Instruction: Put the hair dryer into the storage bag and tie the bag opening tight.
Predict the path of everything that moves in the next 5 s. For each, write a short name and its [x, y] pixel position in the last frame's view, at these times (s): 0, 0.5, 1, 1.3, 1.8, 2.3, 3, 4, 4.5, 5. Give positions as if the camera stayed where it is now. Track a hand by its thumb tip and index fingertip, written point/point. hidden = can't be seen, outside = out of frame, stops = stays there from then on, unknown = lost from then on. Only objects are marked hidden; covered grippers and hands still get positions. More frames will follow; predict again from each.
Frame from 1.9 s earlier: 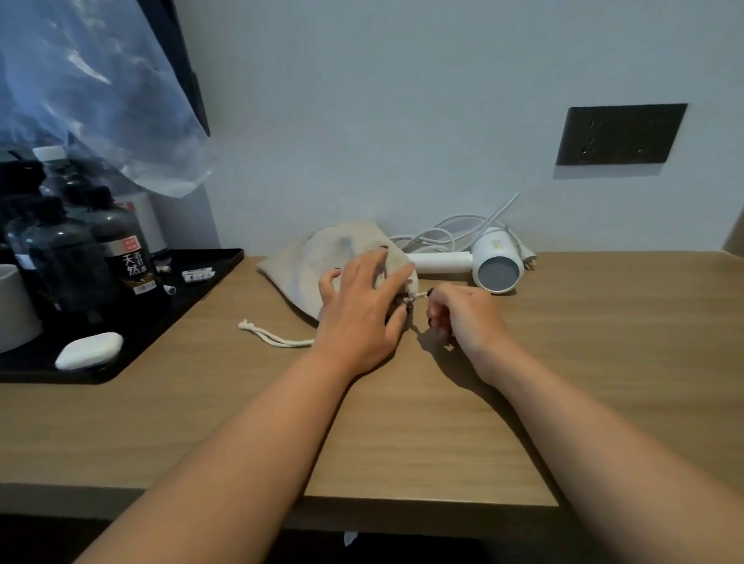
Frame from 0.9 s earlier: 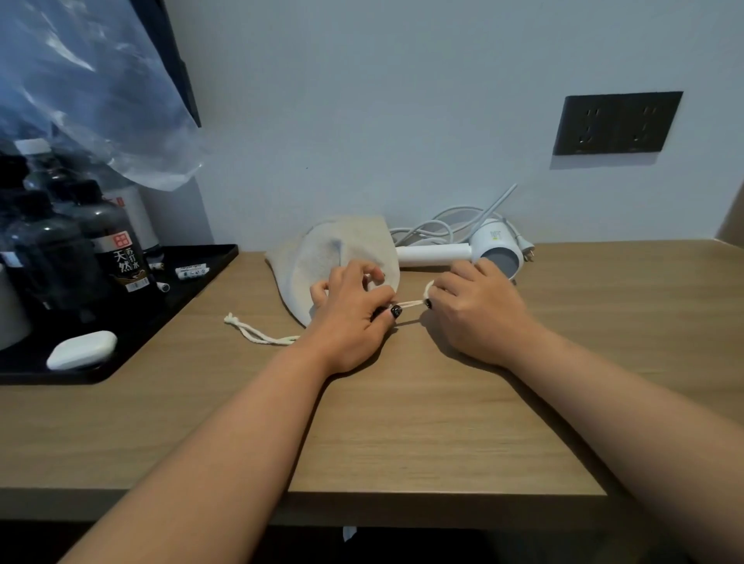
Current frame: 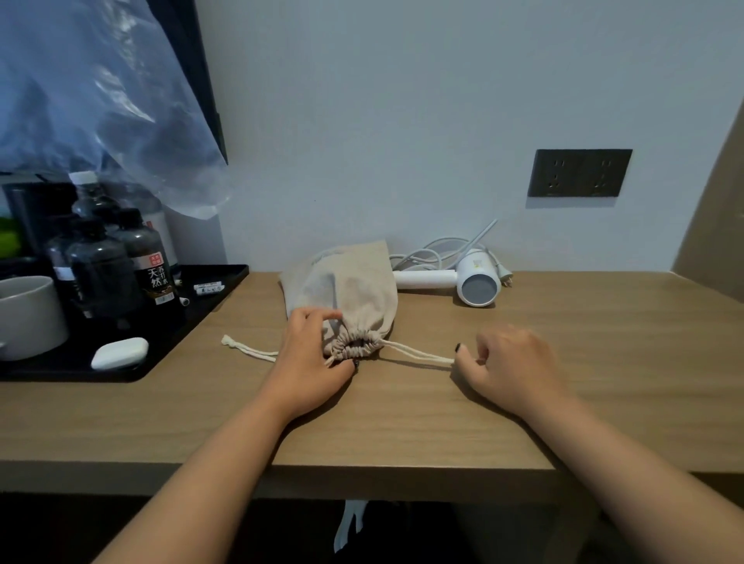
filled beige drawstring bag: [344, 291] [332, 286] [332, 290] [331, 294] [334, 317] [356, 383] [364, 380] [351, 391] [342, 407] [344, 394]
left hand: [350, 361]/[344, 318] [317, 336]/[322, 344] [296, 336]/[286, 314] [290, 340]/[277, 320] [269, 428]/[267, 408] outside/[370, 539] outside/[397, 559] outside outside outside
right hand: [463, 344]/[491, 363] [336, 362]/[331, 337] [336, 344]/[346, 339] [349, 353]/[359, 314] [428, 378]/[420, 397] [477, 531]/[441, 515] outside/[448, 552] outside [376, 497]/[377, 518] [391, 514]/[391, 471]

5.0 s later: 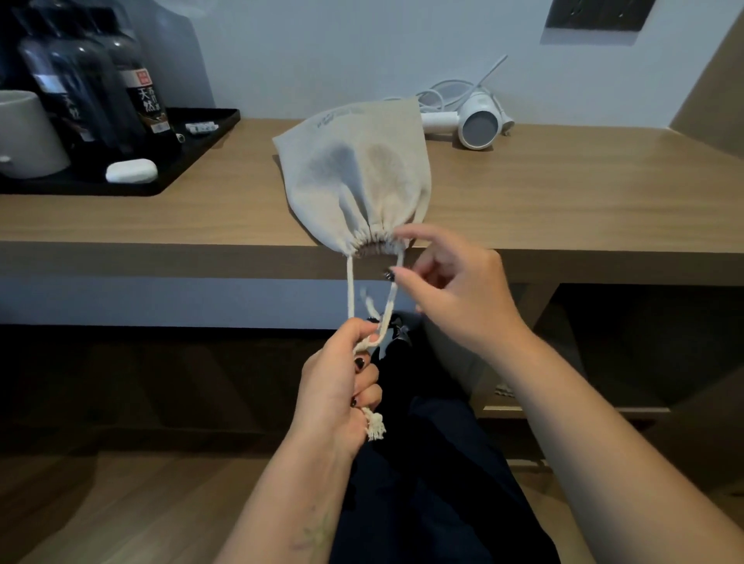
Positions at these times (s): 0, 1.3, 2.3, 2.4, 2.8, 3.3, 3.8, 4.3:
filled beige drawstring bag: [358, 172] [365, 172] [365, 184] [364, 185] [365, 179] [395, 160] [397, 164] [402, 177]
left hand: [381, 329]/[371, 343] [372, 310]/[384, 328] [322, 221]/[329, 259] [321, 223]/[326, 268] [302, 214]/[315, 240] [358, 174]/[359, 195] [321, 226]/[341, 253] [358, 260]/[374, 284]
right hand: [396, 267]/[396, 237] [478, 255]/[479, 299] [422, 263]/[452, 266] [433, 263]/[456, 278] [419, 249]/[441, 254] [415, 238]/[423, 251] [445, 252]/[444, 262] [472, 266]/[466, 284]

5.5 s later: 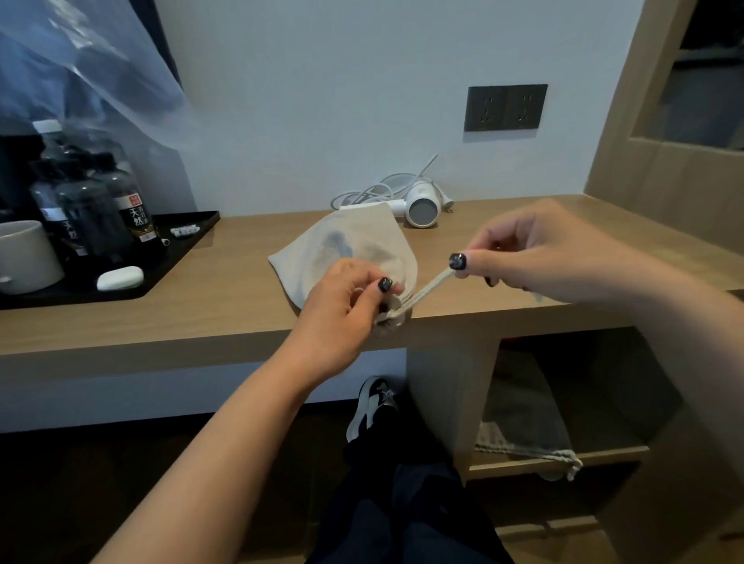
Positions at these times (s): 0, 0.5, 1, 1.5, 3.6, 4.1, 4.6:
filled beige drawstring bag: [346, 247] [333, 258] [330, 253] [345, 253] [352, 261] [345, 266] [345, 265]
left hand: [385, 281]/[402, 290] [407, 321]/[421, 309] [370, 301]/[392, 302] [386, 301]/[377, 291] unknown
right hand: [450, 258]/[453, 275] [370, 230]/[383, 258] [397, 240]/[379, 237] [429, 280]/[412, 275] [370, 319]/[373, 325] [354, 342]/[348, 336] [361, 311]/[364, 315]

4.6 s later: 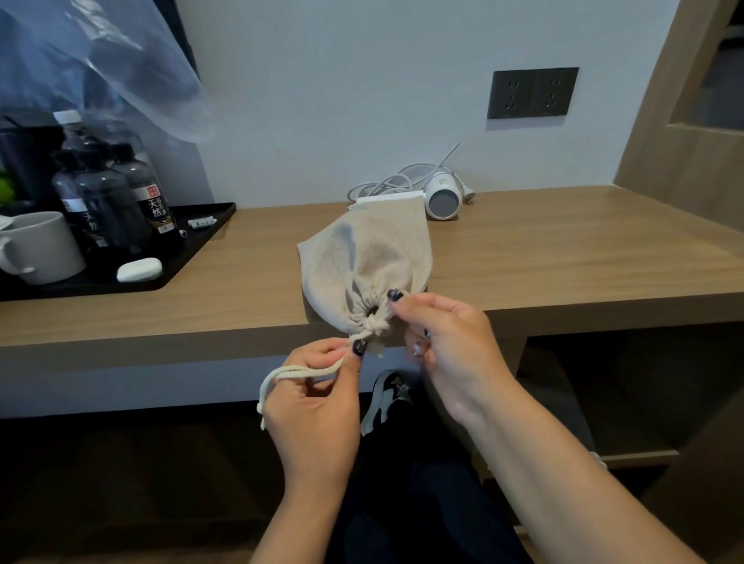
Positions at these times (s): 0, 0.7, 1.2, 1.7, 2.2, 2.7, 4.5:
filled beige drawstring bag: [369, 258] [364, 257] [371, 255] [376, 262] [380, 255] [438, 321] [675, 502]
empty beige drawstring bag: [556, 398] [556, 398] [556, 398] [556, 398] [556, 398] [556, 398] [528, 389]
left hand: [355, 348]/[352, 348] [330, 301]/[352, 338] [343, 302]/[364, 314] [345, 224]/[331, 246] [372, 262]/[355, 255] [425, 355]/[406, 312] [546, 467]/[533, 425]
right hand: [385, 307]/[388, 311] [414, 296]/[409, 302] [431, 294]/[431, 294] [407, 228]/[419, 242] [406, 244]/[403, 240] [471, 322]/[490, 294] [704, 518]/[679, 520]

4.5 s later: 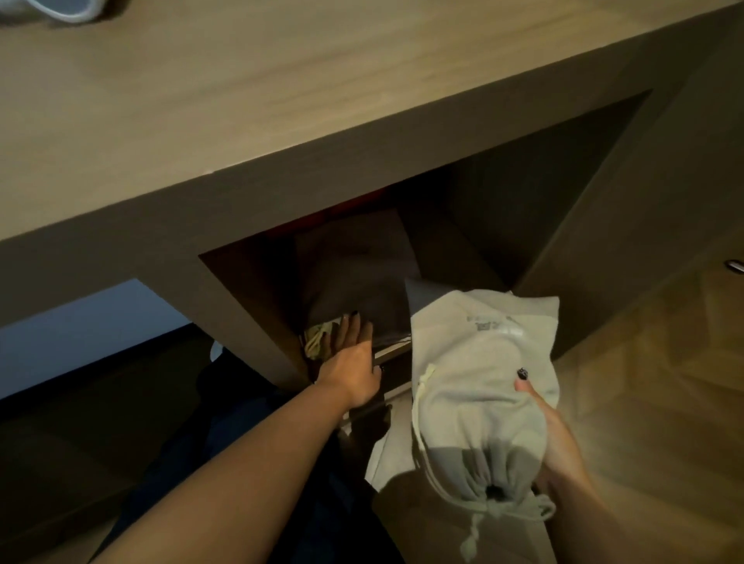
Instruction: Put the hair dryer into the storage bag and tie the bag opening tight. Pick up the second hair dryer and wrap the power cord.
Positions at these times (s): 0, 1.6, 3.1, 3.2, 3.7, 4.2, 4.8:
filled beige drawstring bag: [482, 390] [348, 309] [322, 318] stops
empty beige drawstring bag: [352, 277] [414, 473] [384, 442] [393, 442] [437, 491] outside hidden
left hand: [379, 362]/[365, 316] [373, 415]/[385, 420] [396, 405]/[398, 415] [402, 398]/[406, 406] [379, 368]/[379, 351] outside unknown
right hand: [518, 379]/[498, 384] [364, 293]/[355, 305] [372, 342]/[365, 352] [379, 350]/[373, 363] [395, 321]/[396, 313] outside/[8, 359] unknown

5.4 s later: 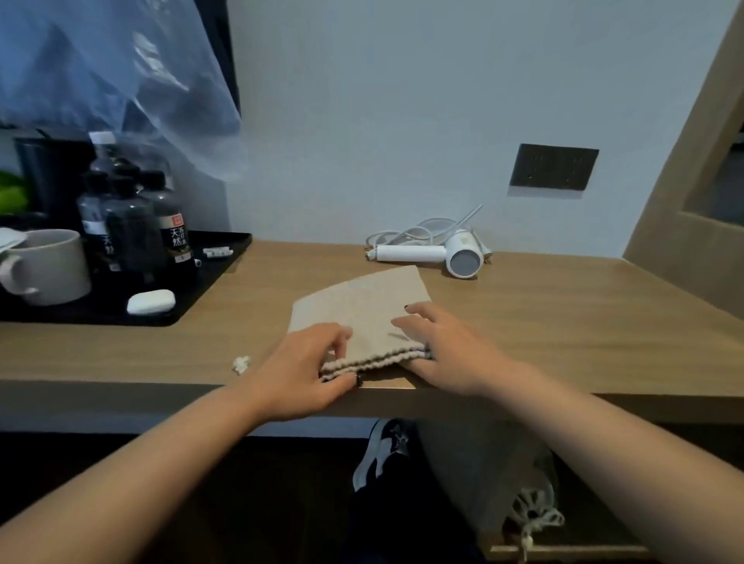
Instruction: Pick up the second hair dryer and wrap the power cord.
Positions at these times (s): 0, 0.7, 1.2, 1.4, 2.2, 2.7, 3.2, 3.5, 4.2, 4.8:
empty beige drawstring bag: [363, 316] [381, 300] [347, 306] [335, 298] [335, 286] stops
white hair dryer with cord: [451, 252] [451, 252] [451, 252] [451, 252] [454, 247] [472, 238] [456, 198] [449, 197] [488, 207] [415, 234]
left hand: [355, 380]/[340, 367] [340, 274]/[338, 244] [360, 288]/[353, 261] [369, 311]/[356, 290] [402, 266]/[383, 220] [398, 271]/[389, 225] [408, 262]/[397, 241] [424, 268]/[414, 265] [437, 276]/[418, 240] [404, 263]/[408, 250]
right hand: [402, 354]/[390, 317] [424, 326]/[439, 347] [397, 334]/[375, 319] [395, 313]/[378, 301] [447, 244]/[487, 249] [485, 228]/[500, 239] [469, 208]/[496, 191] [471, 207]/[494, 190] [507, 194]/[492, 208] [420, 241]/[426, 194]

